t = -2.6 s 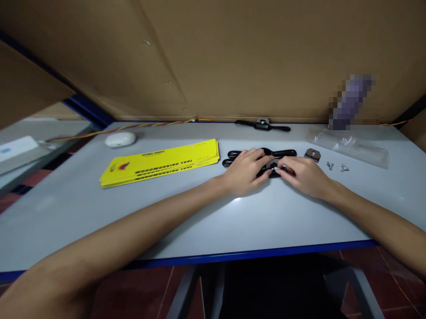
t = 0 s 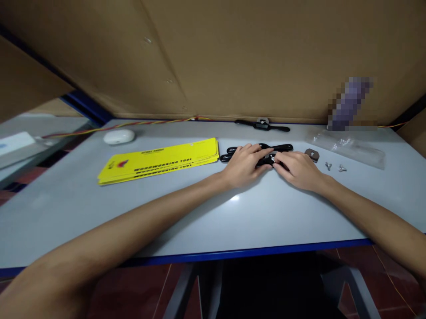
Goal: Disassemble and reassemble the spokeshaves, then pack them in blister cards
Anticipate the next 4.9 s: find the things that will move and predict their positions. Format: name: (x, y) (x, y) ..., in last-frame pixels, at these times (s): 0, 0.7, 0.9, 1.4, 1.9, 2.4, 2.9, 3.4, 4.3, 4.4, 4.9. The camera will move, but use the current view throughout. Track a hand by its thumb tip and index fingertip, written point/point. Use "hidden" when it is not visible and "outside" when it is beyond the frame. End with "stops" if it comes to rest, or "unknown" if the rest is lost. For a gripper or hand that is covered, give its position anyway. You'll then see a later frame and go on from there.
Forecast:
left hand: (270, 164)/(272, 150) (268, 166)/(271, 151) (268, 166)/(270, 152) (267, 166)/(271, 150) (265, 166)/(267, 165) (266, 166)/(271, 158) (266, 166)/(266, 167) (267, 166)/(274, 154) stops
right hand: (276, 164)/(278, 168) (276, 163)/(271, 157) (276, 164)/(272, 157) (274, 160)/(275, 163) (276, 161)/(276, 166) (277, 165)/(273, 160) (278, 164)/(277, 166) (277, 168)/(268, 161) (278, 167)/(274, 159) stops

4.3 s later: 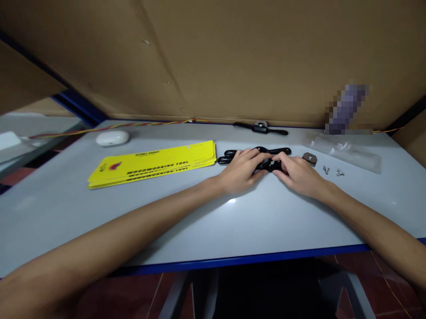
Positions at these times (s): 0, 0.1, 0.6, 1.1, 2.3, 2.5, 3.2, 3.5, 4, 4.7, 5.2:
left hand: (265, 170)/(272, 159) (265, 170)/(272, 159) (265, 169)/(273, 159) (265, 169)/(273, 159) (264, 169)/(274, 157) (263, 169)/(270, 161) (265, 171)/(274, 159) (265, 170)/(272, 163) (265, 172)/(273, 171) stops
right hand: (276, 170)/(272, 162) (276, 170)/(272, 163) (276, 170)/(274, 164) (275, 170)/(278, 171) (275, 170)/(275, 171) (275, 170)/(276, 172) (276, 170)/(276, 174) (276, 170)/(273, 162) (277, 170)/(271, 160) stops

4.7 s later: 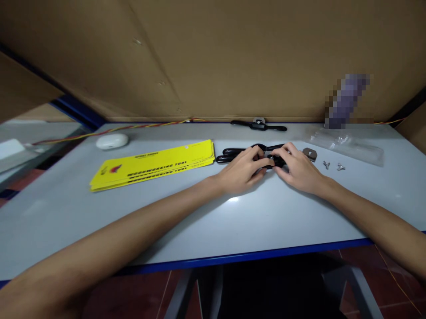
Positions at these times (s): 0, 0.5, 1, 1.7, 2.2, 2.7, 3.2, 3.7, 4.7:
left hand: (264, 169)/(273, 166) (263, 169)/(274, 166) (264, 170)/(274, 165) (262, 168)/(271, 165) (262, 165)/(267, 160) (264, 167)/(265, 156) (264, 168)/(267, 151) (264, 167)/(267, 157) (263, 165)/(266, 159)
right hand: (276, 166)/(270, 157) (276, 166)/(269, 157) (276, 166)/(269, 157) (275, 165)/(274, 160) (275, 166)/(274, 162) (273, 170)/(271, 165) (272, 171)/(271, 168) (273, 171)/(266, 163) (273, 172)/(275, 171)

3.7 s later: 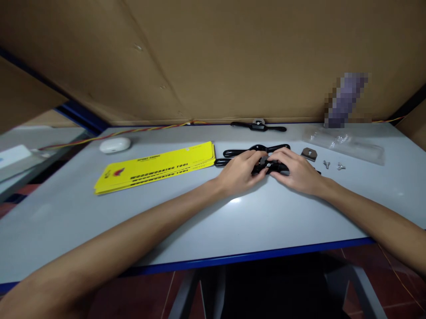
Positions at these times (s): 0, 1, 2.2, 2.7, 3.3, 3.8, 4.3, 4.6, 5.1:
left hand: (265, 168)/(267, 158) (264, 165)/(266, 159) (261, 166)/(266, 163) (260, 167)/(263, 167) (261, 166)/(263, 167) (261, 166)/(262, 167) (263, 164)/(261, 167) stops
right hand: (273, 172)/(267, 164) (273, 173)/(276, 171) (279, 172)/(276, 166) (279, 171)/(276, 167) (279, 168)/(277, 167) (279, 169)/(277, 167) (277, 169)/(276, 170) (273, 174)/(274, 173) (272, 172)/(273, 173)

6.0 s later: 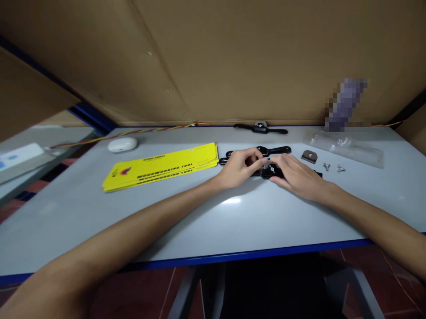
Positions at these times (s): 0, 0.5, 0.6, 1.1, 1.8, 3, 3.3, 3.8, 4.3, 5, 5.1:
black spokeshave with blade: (271, 170) (289, 149) (291, 135) (261, 130) (260, 134) stops
black spokeshave body: (224, 161) (224, 161) (224, 161) (259, 161) (261, 161) (276, 188) (276, 188) (274, 186) (273, 180) stops
slotted steel blade: (310, 155) (310, 155) (310, 155) (310, 155) (310, 155) (310, 155) (311, 155) (309, 155) (272, 176) stops
left hand: (267, 160)/(259, 165) (240, 138)/(242, 147) (240, 139)/(243, 149) (259, 156)/(258, 165) (260, 162)/(259, 169) (277, 194)/(277, 201) (269, 192)/(268, 199) (274, 191)/(274, 181) (273, 186)/(272, 176) (274, 185)/(275, 171) (274, 186)/(275, 171)
right hand: (272, 178)/(269, 167) (281, 156)/(282, 143) (282, 141)/(286, 130) (260, 138)/(264, 129) (320, 134)/(332, 136) (310, 160)/(315, 152) (308, 161)/(312, 154) (308, 161)/(310, 151) (279, 178)/(273, 178) (326, 171)/(328, 165) (320, 177)/(322, 171)

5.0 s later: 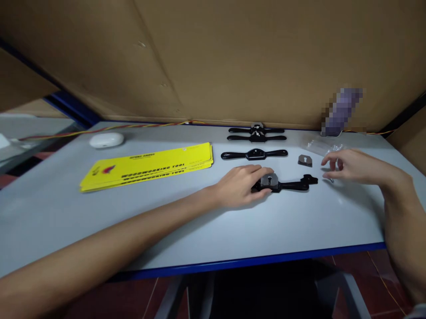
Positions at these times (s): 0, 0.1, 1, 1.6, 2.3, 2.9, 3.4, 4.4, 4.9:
black cap plate: (310, 179) (310, 179) (271, 183) (271, 183) (272, 182) (272, 183) (268, 183) (267, 180) (264, 178)
small silver thumb screw: (329, 174) (329, 174) (329, 174) (327, 179) (271, 176) (268, 179) (268, 182) (269, 180) (269, 179)
right hand: (321, 176)/(323, 170) (316, 182)/(318, 176) (277, 183)/(286, 189) (329, 180)/(332, 181) (280, 176)/(271, 175) (278, 178)/(270, 183) (275, 182)/(267, 188) (274, 181)/(267, 184) (273, 183)/(260, 183)

